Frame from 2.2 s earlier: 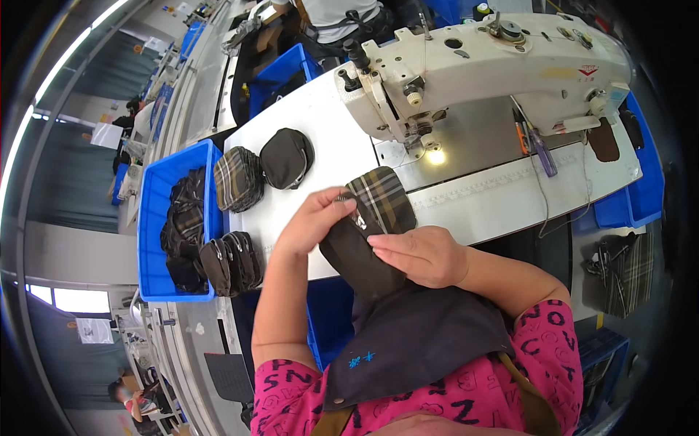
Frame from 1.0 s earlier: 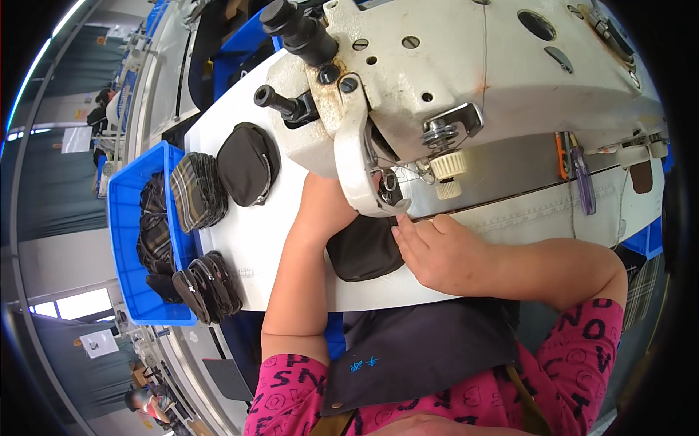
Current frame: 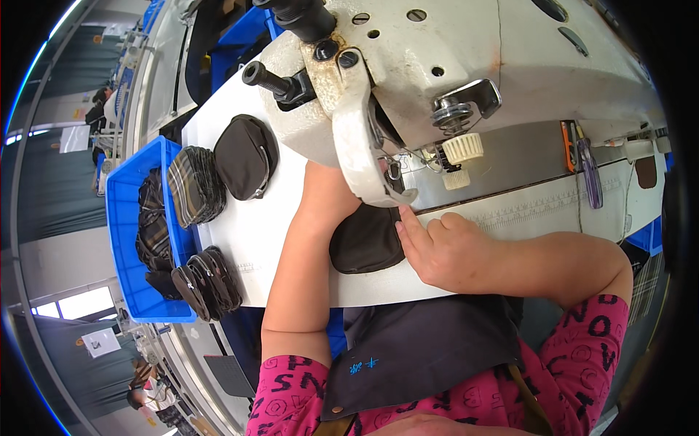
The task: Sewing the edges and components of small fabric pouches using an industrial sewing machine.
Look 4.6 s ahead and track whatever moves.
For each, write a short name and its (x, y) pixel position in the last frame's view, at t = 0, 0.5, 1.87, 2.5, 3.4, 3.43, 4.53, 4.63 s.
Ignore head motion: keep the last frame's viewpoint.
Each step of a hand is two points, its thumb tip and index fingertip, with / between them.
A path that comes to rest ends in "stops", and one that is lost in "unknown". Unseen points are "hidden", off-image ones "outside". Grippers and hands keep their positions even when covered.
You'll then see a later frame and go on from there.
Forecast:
dark zippered fabric pouch with plaid panel: (369, 227) (371, 227) (380, 186) (362, 166) (365, 171) stops
left hand: (386, 161)/(366, 148) (389, 160)/(373, 145) (394, 124)/(387, 93) (398, 185)/(402, 166) (384, 171)/(380, 158) (384, 169)/(379, 156) (404, 196)/(410, 182) (404, 197)/(410, 182)
right hand: (421, 243)/(410, 223) (428, 246)/(413, 225) (441, 201)/(419, 178) (437, 195)/(418, 171) (436, 195)/(416, 171) (437, 193)/(417, 168) (439, 230)/(423, 207) (439, 229)/(423, 207)

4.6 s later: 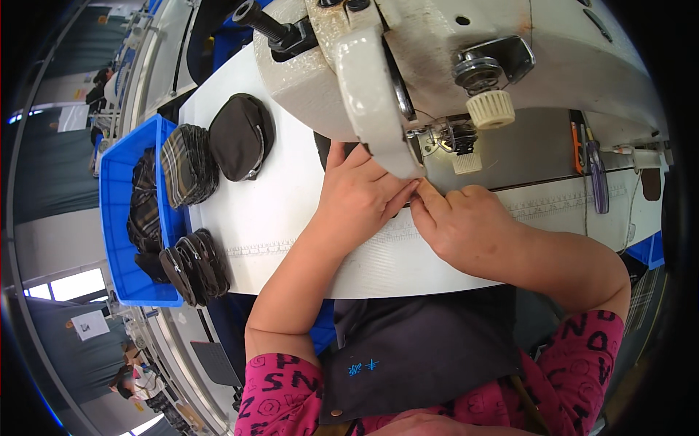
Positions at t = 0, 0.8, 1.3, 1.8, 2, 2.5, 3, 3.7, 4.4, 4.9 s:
dark zippered fabric pouch with plaid panel: (363, 159) (355, 147) (351, 143) (348, 140) (347, 142) (354, 153) (345, 146) (346, 146) (345, 149) (347, 154)
left hand: (405, 186)/(412, 171) (403, 171)/(414, 149) (390, 163)/(402, 143) (399, 156)/(407, 143) (393, 155)/(406, 143) (398, 157)/(406, 144) (400, 155)/(408, 145) (392, 151)/(400, 136) (386, 151)/(402, 139) (392, 153)/(406, 137)
right hand: (439, 223)/(424, 198) (435, 204)/(426, 187) (435, 203)/(425, 189) (426, 206)/(411, 189) (426, 207)/(408, 187) (434, 206)/(417, 183) (431, 202)/(418, 181) (430, 197)/(418, 180) (427, 200)/(419, 186) (430, 197)/(418, 175)

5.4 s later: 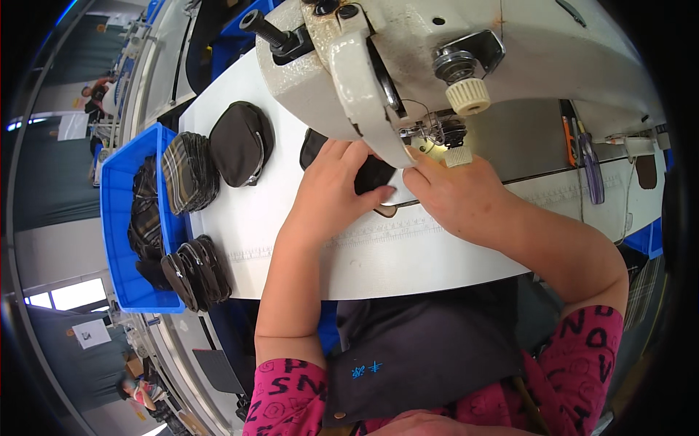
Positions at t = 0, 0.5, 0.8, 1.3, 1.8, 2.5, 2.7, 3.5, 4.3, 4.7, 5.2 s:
dark zippered fabric pouch with plaid panel: (347, 159) (349, 159) (348, 154) (347, 153) (353, 146) (357, 134) (355, 132) (354, 131) (356, 124) (359, 126) (357, 144)
left hand: (386, 180)/(379, 155) (383, 174)/(382, 154) (389, 179)/(389, 150) (386, 166)/(389, 141) (370, 184)/(389, 165) (376, 171)/(393, 151) (376, 171)/(390, 150) (385, 171)/(376, 151) (391, 156)/(397, 137) (393, 159)/(402, 143) (391, 157)/(387, 138)
right hand: (430, 193)/(425, 183) (427, 200)/(414, 182) (424, 197)/(414, 182) (425, 196)/(413, 181) (440, 185)/(419, 157) (447, 175)/(423, 147) (445, 172)/(422, 143) (437, 182)/(415, 164) (439, 173)/(415, 151) (436, 182)/(414, 158) (426, 184)/(410, 163)

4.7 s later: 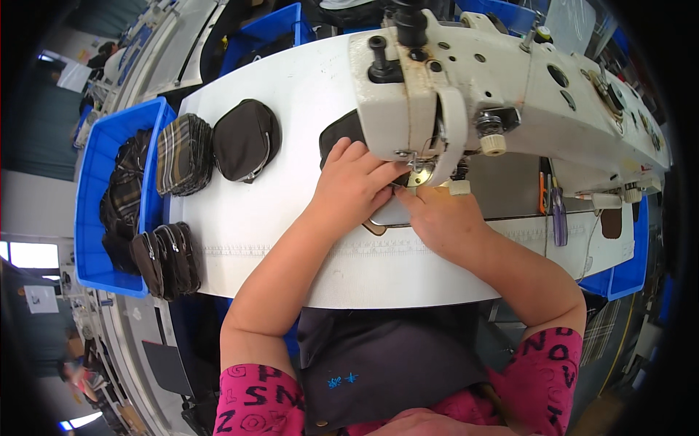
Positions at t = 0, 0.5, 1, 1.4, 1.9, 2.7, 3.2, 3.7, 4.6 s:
dark zippered fabric pouch with plaid panel: (363, 150) (357, 166) (360, 170) (361, 171) (361, 172) (348, 166) (348, 168) (349, 160) (348, 173)
left hand: (387, 185)/(399, 172) (383, 184)/(384, 166) (387, 188)/(390, 175) (383, 190)/(392, 170) (386, 196)/(396, 178) (389, 197)/(401, 177) (377, 194)/(398, 177) (382, 196)/(400, 178) (384, 186)/(387, 181)
right hand: (420, 213)/(405, 188) (412, 213)/(401, 192) (412, 219)/(407, 204) (418, 218)/(416, 208) (410, 220)/(409, 213) (425, 214)/(408, 182) (422, 219)/(407, 191) (416, 220)/(404, 197) (416, 214)/(399, 190)

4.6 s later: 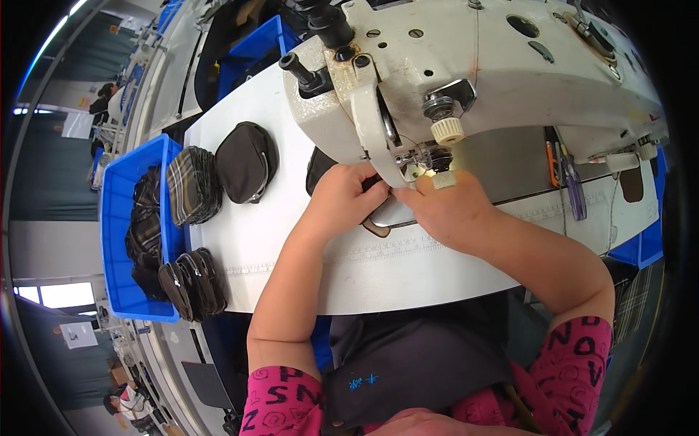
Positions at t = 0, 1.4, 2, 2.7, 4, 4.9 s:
left hand: (384, 186)/(388, 180) (392, 206)/(395, 173) (384, 189)/(381, 172) (393, 207)/(403, 187) (396, 203)/(404, 184) (396, 193)/(400, 176)
right hand: (423, 209)/(402, 186) (435, 206)/(410, 183) (422, 219)/(404, 204) (427, 224)/(412, 209) stops

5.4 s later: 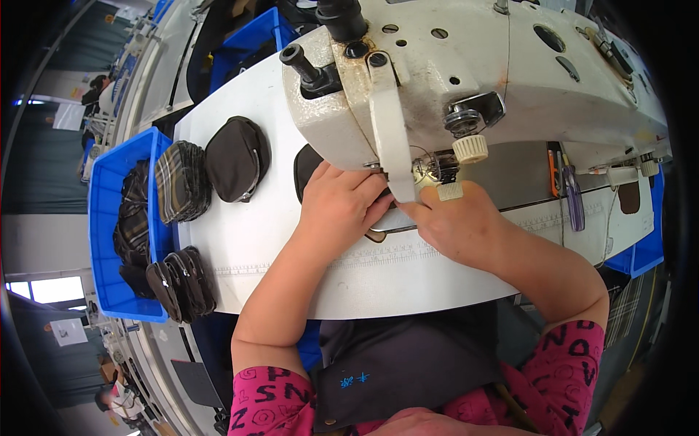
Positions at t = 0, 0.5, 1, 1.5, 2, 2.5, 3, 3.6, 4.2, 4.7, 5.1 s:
dark zippered fabric pouch with plaid panel: (341, 177) (350, 173) (352, 165) (354, 163) (347, 168) (342, 178) (339, 173) stops
left hand: (383, 198)/(384, 182) (385, 183)/(387, 166) (394, 180)/(400, 168) (395, 173)/(397, 166) (385, 192)/(393, 184) (379, 200)/(387, 190) (384, 188)/(394, 177) (389, 185)/(388, 170) (388, 184)/(389, 170) (382, 178)/(383, 160) (382, 181)/(383, 159)
right hand: (427, 221)/(406, 200) (412, 184)/(413, 179) (419, 182)/(411, 166) (417, 184)/(411, 172) (404, 225)/(409, 199) (403, 234)/(407, 206) (402, 228)/(406, 196) (398, 229)/(401, 194) (396, 226)/(396, 191) stops

